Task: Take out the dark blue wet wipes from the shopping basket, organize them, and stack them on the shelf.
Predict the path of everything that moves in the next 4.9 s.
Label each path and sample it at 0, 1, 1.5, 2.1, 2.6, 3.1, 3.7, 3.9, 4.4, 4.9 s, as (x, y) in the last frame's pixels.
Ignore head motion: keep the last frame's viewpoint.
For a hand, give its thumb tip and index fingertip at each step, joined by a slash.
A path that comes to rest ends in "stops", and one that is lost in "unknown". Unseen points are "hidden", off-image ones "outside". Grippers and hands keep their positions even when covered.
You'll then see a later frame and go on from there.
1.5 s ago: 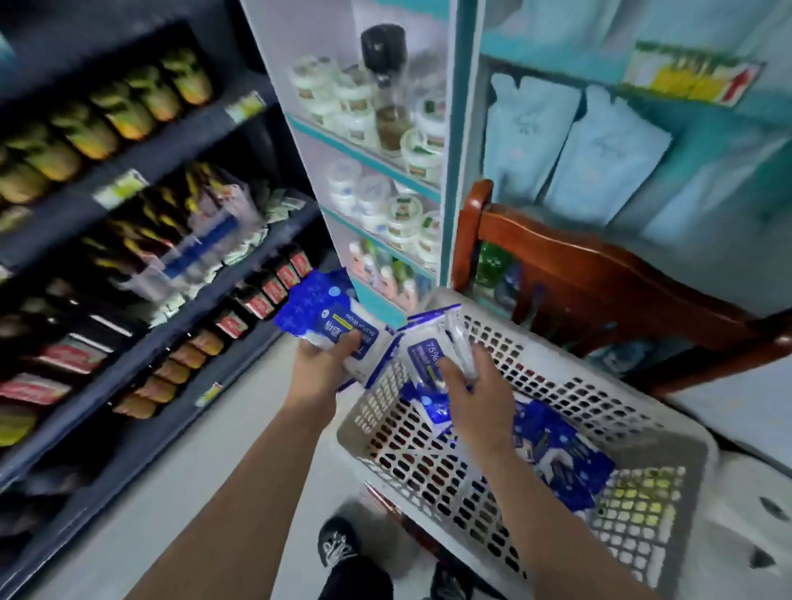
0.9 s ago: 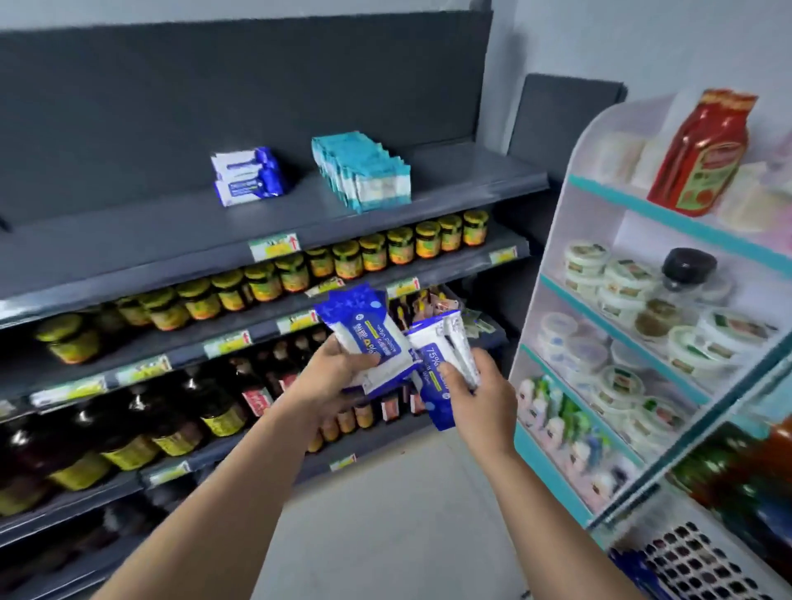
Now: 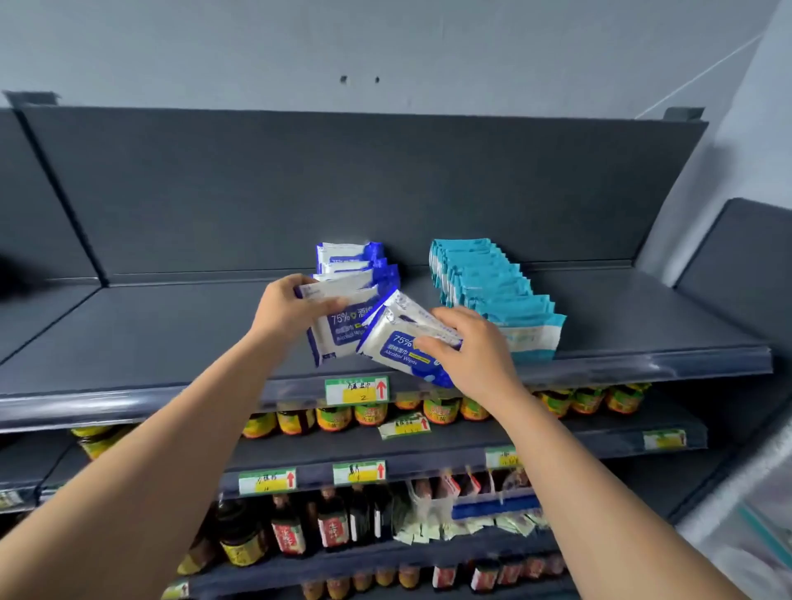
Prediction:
bunch of dark blue wet wipe packs: (349, 317) (341, 276) (351, 269) (349, 274) (349, 274) hidden hidden hidden hidden hidden
bunch of dark blue wet wipe packs: (408, 341) (344, 299) (350, 290) (352, 300) (352, 300) hidden hidden hidden hidden hidden
left hand: (348, 301)/(326, 290) (342, 306)/(327, 266) (340, 300)/(319, 276) (343, 305)/(342, 275) (389, 355)/(400, 340) outside unknown
right hand: (415, 335)/(424, 318) (339, 288)/(355, 262) (364, 303)/(381, 271) (380, 311)/(389, 293) (462, 409)/(485, 379) outside unknown

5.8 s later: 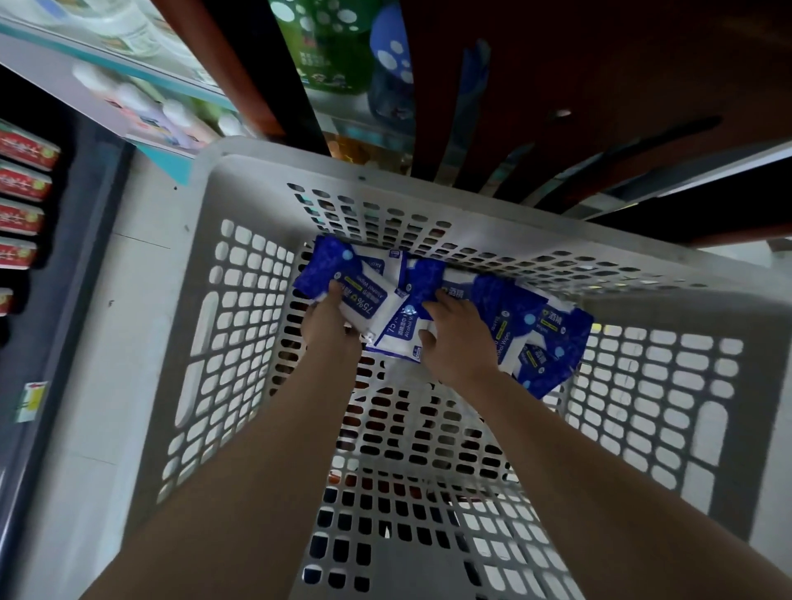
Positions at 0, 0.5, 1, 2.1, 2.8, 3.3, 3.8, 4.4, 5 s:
bunch of dark blue wet wipe packs: (350, 286) (348, 279) (336, 281) (332, 372) (316, 395) hidden hidden hidden hidden
bunch of dark blue wet wipe packs: (408, 324) (404, 319) (399, 317) (388, 354) (401, 353) outside hidden hidden hidden
left hand: (347, 285)/(341, 288) (354, 279)/(347, 289) (348, 277)/(338, 283) (333, 375)/(316, 364) (326, 384)/(304, 363) outside unknown
right hand: (423, 326)/(425, 294) (415, 311)/(419, 286) (395, 331)/(416, 300) (395, 329)/(365, 302) (388, 379)/(424, 341) outside unknown

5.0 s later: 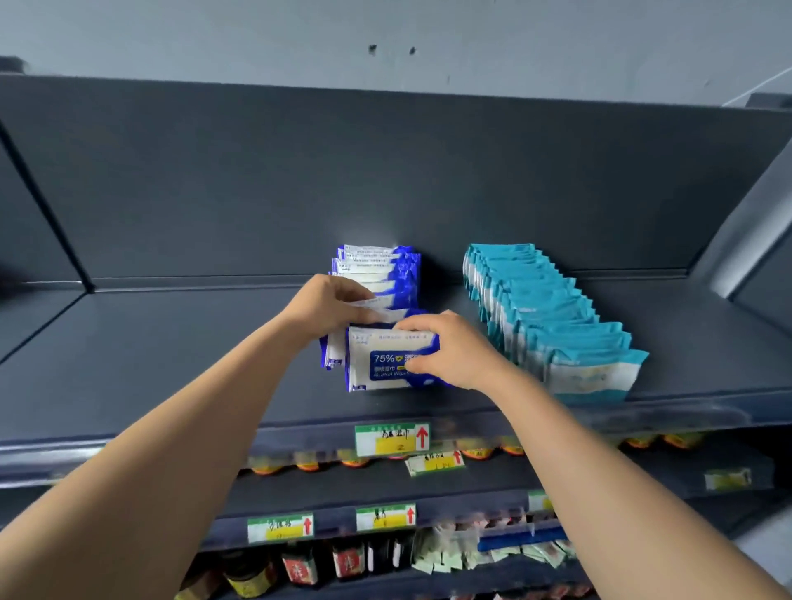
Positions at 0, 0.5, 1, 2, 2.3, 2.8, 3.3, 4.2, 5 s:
bunch of dark blue wet wipe packs: (368, 322) (369, 302) (378, 297) (358, 334) hidden hidden hidden hidden hidden
bunch of dark blue wet wipe packs: (394, 358) (377, 338) (381, 329) (388, 348) stops
left hand: (384, 317)/(375, 306) (372, 350)/(343, 278) (374, 341)/(344, 277) (506, 504)/(530, 475) outside unknown
right hand: (406, 362)/(394, 325) (383, 339)/(414, 278) (398, 345)/(426, 280) outside outside unknown

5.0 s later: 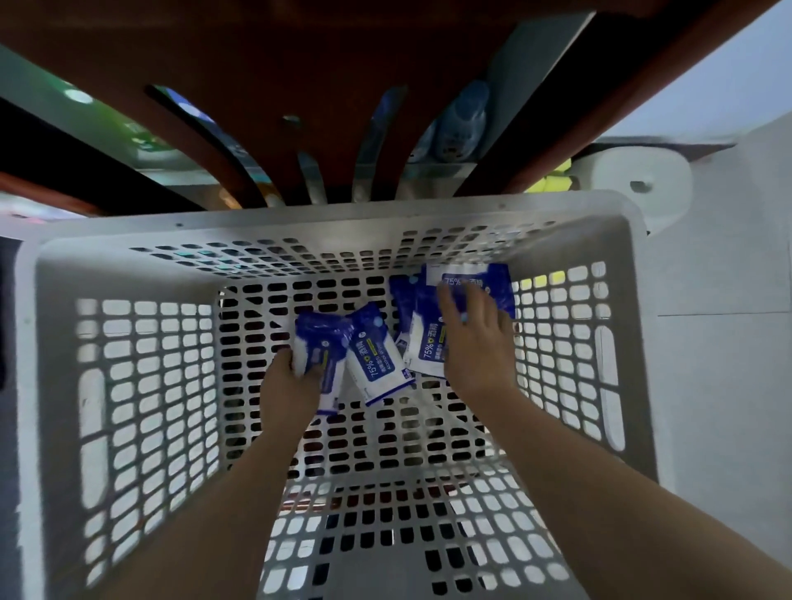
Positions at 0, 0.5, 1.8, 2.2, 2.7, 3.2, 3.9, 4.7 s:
bunch of dark blue wet wipe packs: (322, 356) (376, 350) (352, 338) (328, 365) outside hidden hidden hidden
bunch of dark blue wet wipe packs: (436, 334) (446, 344) (432, 343) (403, 359) outside hidden hidden hidden
left hand: (316, 362)/(311, 362) (386, 355)/(368, 361) (358, 353)/(350, 344) (334, 383)/(325, 379) outside unknown
right hand: (456, 345)/(447, 277) (453, 357)/(458, 333) (429, 320)/(463, 291) (401, 340)/(416, 329) outside unknown

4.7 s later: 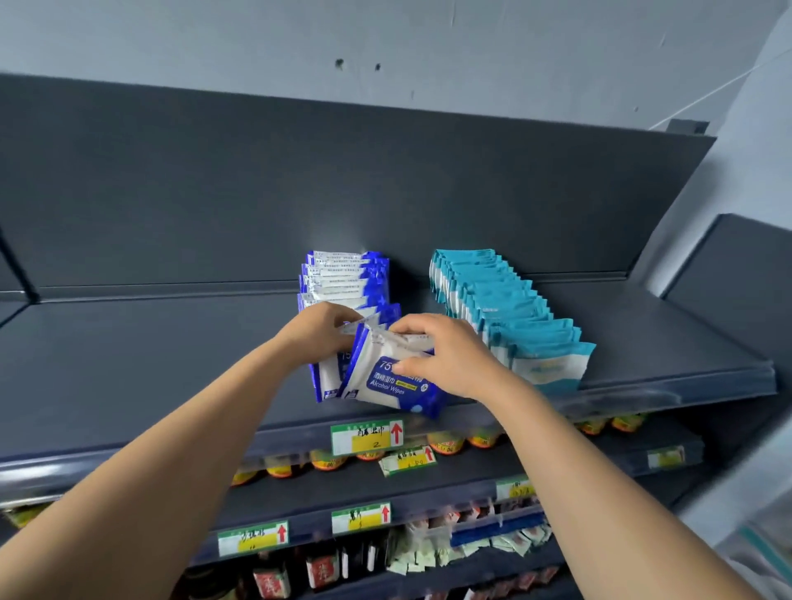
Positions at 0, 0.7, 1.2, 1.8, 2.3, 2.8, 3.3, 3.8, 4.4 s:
bunch of dark blue wet wipe packs: (344, 346) (345, 334) (349, 312) (356, 316) (356, 316) (356, 316) hidden hidden hidden
bunch of dark blue wet wipe packs: (396, 372) (353, 368) (356, 341) (363, 348) (365, 367) (365, 367) hidden hidden hidden
left hand: (356, 339)/(367, 329) (342, 382)/(327, 314) (345, 355)/(328, 302) (350, 359)/(349, 306) (348, 368)/(362, 340) (516, 529)/(539, 508) outside unknown
right hand: (389, 365)/(387, 333) (337, 352)/(346, 302) (367, 353)/(387, 279) (385, 370)/(399, 304) (423, 404)/(439, 368) outside unknown

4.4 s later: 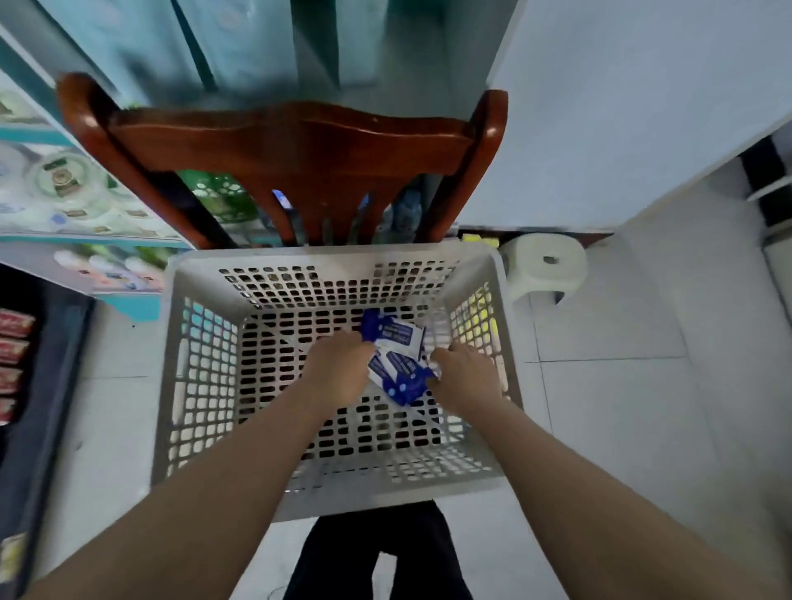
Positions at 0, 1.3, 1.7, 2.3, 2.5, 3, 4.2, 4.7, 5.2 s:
bunch of dark blue wet wipe packs: (398, 376) (400, 376) (389, 387) (364, 390) (349, 387) (188, 467) hidden hidden hidden
dark blue wet wipe pack: (395, 334) (432, 349) (421, 368) (412, 358) (391, 358) (260, 396) hidden hidden hidden
left hand: (363, 360)/(362, 362) (393, 352)/(401, 328) (389, 400)/(386, 351) (372, 399)/(357, 383) (354, 386)/(345, 378) (176, 485)/(157, 471) unknown
right hand: (427, 374)/(432, 355) (445, 345)/(444, 335) (432, 371)/(437, 351) (429, 361)/(424, 336) (413, 359)/(405, 332) (272, 412)/(265, 377) unknown

